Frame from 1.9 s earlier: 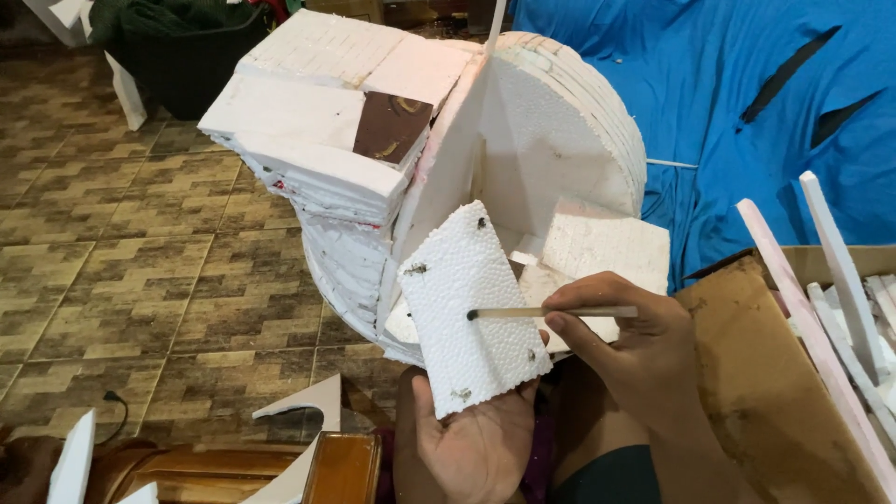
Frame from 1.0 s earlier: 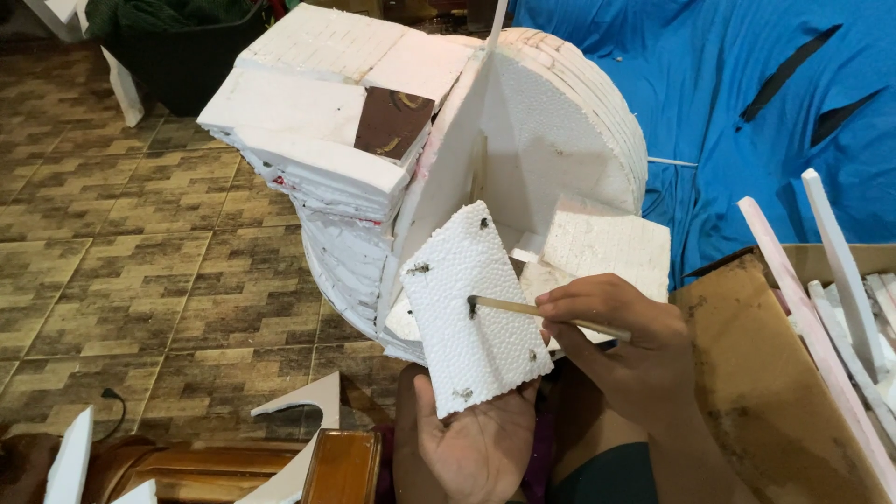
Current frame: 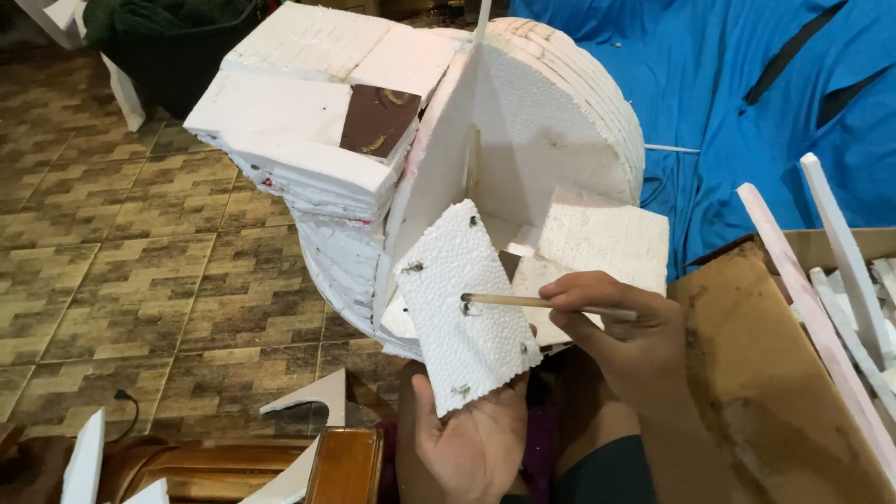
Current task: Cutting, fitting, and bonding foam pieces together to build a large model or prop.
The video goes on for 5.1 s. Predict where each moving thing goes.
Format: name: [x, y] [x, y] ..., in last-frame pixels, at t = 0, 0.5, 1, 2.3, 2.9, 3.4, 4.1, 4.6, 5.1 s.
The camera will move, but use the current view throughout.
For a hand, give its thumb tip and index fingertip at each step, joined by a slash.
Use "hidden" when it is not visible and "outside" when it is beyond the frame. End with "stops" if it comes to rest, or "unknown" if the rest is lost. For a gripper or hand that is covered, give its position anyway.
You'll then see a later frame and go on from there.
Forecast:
white rectangular foam piece: [466, 307] [465, 305] [414, 304] [430, 277] [427, 282] stops
glue stick with burnt tip: [547, 304] [543, 315] [624, 319] [638, 289] [639, 291] [631, 296] [621, 302] [619, 302] [612, 303]
left hand: [419, 380]/[456, 320] [416, 376]/[452, 320] [406, 392]/[399, 318] [469, 325]/[446, 284] [397, 380]/[382, 291] [402, 348]/[437, 282] [417, 354]/[443, 280] [412, 357]/[444, 281] [410, 349]/[443, 280]
right hand: [556, 322]/[559, 309] [549, 341]/[548, 327] [633, 350]/[644, 329] [645, 304]/[656, 285] [647, 308]/[656, 289] [642, 313]/[650, 292] [631, 315]/[638, 296] [629, 316]/[636, 296] [623, 318]/[629, 298]

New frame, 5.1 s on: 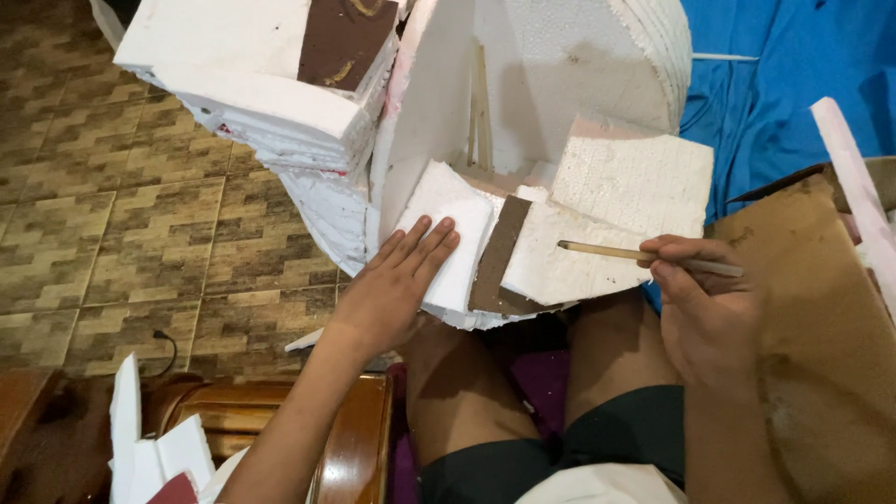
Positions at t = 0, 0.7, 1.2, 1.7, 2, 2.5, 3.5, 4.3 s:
white rectangular foam piece: [440, 235] [445, 227] [453, 228] [469, 224] [465, 218] [439, 240] stops
glue stick with burnt tip: [648, 256] [642, 262] [628, 269] [577, 305] [586, 288] outside outside outside
left hand: [418, 304]/[451, 230] [458, 323]/[477, 234] [460, 333]/[482, 238] [482, 329]/[468, 241] [468, 320]/[459, 250] [469, 317]/[462, 264] [453, 296]/[461, 276] [453, 297]/[462, 274]
right hand: [660, 274]/[670, 251] [651, 282]/[664, 259] [632, 275]/[640, 263] [581, 300]/[586, 299] [604, 286]/[603, 278] outside outside outside

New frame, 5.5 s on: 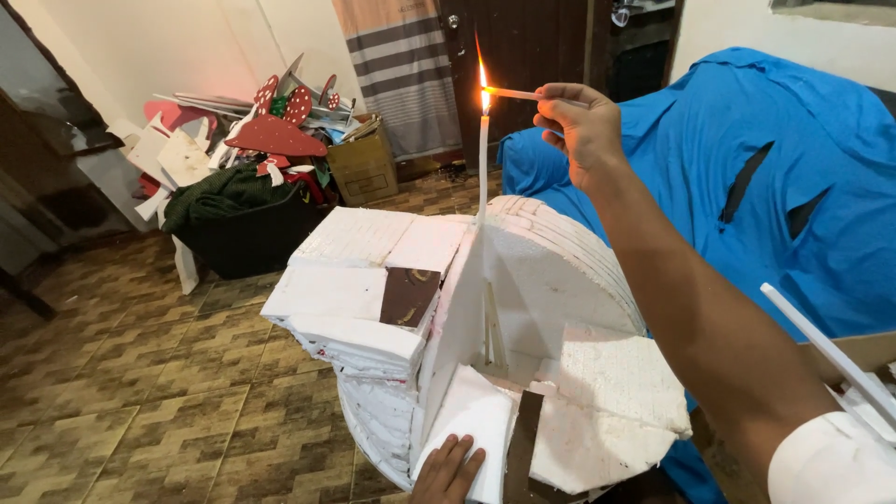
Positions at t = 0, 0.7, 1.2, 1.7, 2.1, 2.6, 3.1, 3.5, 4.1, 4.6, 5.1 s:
glue stick with burnt tip: [536, 97] [577, 272] [614, 430] [565, 501] [559, 494] [556, 494] [552, 494] [551, 491] [557, 489] [601, 460] [690, 422]
left hand: [475, 482]/[481, 454] [490, 502]/[474, 447] [486, 501]/[472, 438] [489, 488]/[480, 440] [487, 485]/[487, 442] [489, 482]/[489, 439] [490, 483]/[489, 441] [492, 482]/[490, 442] [497, 490]/[490, 440] outside/[477, 440] [512, 494]/[479, 437]
right hand: [542, 102]/[543, 92] [626, 241]/[602, 242] [659, 445]/[642, 426] outside/[572, 496] outside/[557, 487] [558, 503]/[551, 487] outside/[549, 489] outside/[547, 486] [566, 503]/[559, 486] [615, 477]/[613, 459] [712, 442]/[707, 420]

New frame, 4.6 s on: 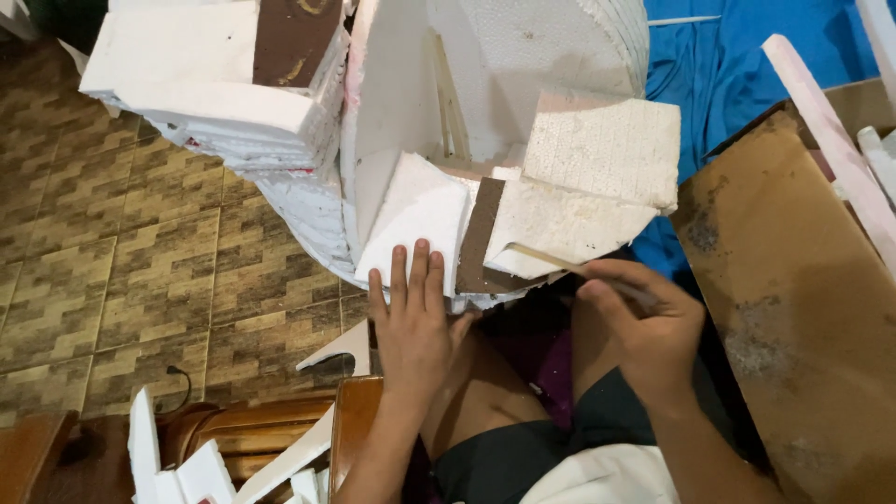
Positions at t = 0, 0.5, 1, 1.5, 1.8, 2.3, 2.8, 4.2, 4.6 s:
glue stick with burnt tip: [577, 269] [698, 221] [691, 228] [699, 230] [683, 224] [671, 216] [675, 224] [302, 459] [437, 196]
left hand: [478, 319]/[439, 254] [476, 304]/[438, 250] [483, 321]/[435, 241] [481, 239]/[424, 177] [460, 232]/[428, 181] [452, 234]/[431, 182] [437, 227]/[428, 182] [306, 458]/[302, 444] [430, 229]/[421, 233]
right hand: [590, 285]/[591, 268] [720, 243]/[721, 219] [709, 248]/[706, 225] [713, 251]/[709, 229] [697, 246]/[695, 225] [690, 237]/[686, 218] [709, 239]/[687, 220] [402, 443]/[398, 437] [482, 373]/[478, 374]

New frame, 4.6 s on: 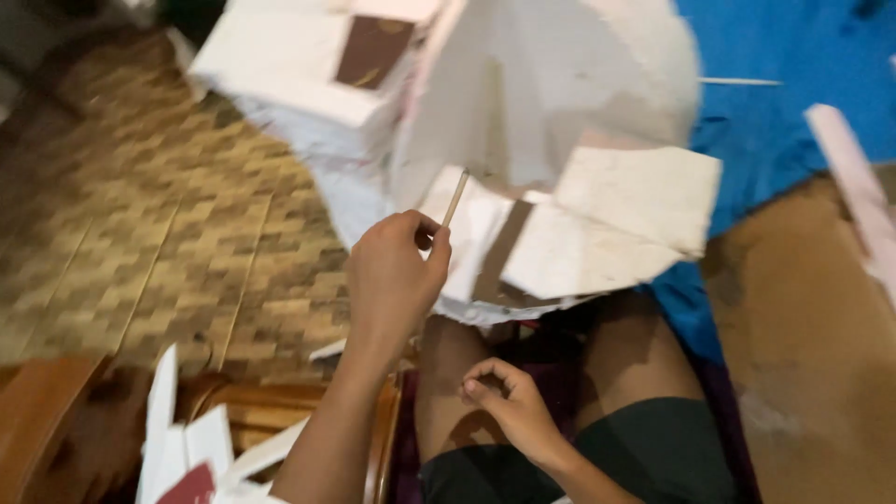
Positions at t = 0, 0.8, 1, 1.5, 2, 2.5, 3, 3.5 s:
glue stick with burnt tip: [449, 210] [546, 207] [596, 206] [612, 214] [607, 225] stops
left hand: [440, 239]/[432, 241] [568, 197]/[568, 205] [613, 213]/[605, 220] [471, 257]/[462, 239] [500, 271]/[470, 238] [489, 272]/[469, 233] [483, 256]/[469, 219] [401, 289]/[392, 248]
right hand: [470, 386]/[467, 387] [615, 353]/[613, 353] [624, 250]/[640, 225] [626, 228]/[626, 216] [616, 233]/[617, 222] [650, 257]/[661, 236] [678, 277]/[681, 266] [591, 367]/[565, 372]

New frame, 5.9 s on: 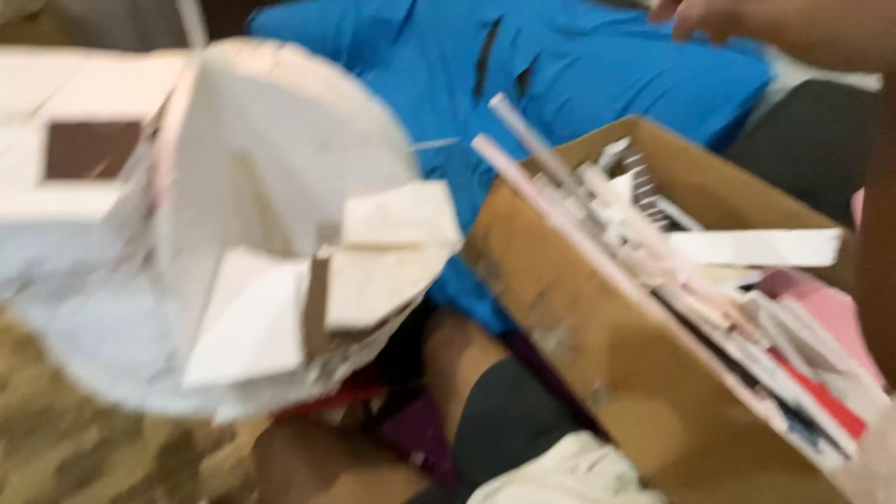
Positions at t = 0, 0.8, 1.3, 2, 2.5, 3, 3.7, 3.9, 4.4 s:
long tapered white foam strip: [546, 157] [546, 157] [546, 157] [567, 125] [717, 42] [466, 135] [253, 337] [270, 330] [265, 326]
brown foam strip with white stripes: [643, 188] [639, 180] [674, 79] [674, 131] [674, 180] hidden hidden hidden hidden
left hand: [270, 373]/[267, 352] [622, 224]/[612, 218] [598, 225]/[594, 212] [528, 91]/[502, 77] [577, 134]/[561, 116] [462, 268]/[466, 256] [270, 429]/[285, 427] [278, 429]/[264, 399] [273, 424]/[271, 404]
right hand: [802, 122]/[770, 99] [642, 202]/[658, 197] [678, 114]/[679, 110] [578, 169]/[585, 165] outside [464, 60]/[445, 32] [317, 229]/[300, 219] [349, 254]/[331, 248] [328, 337]/[304, 319]

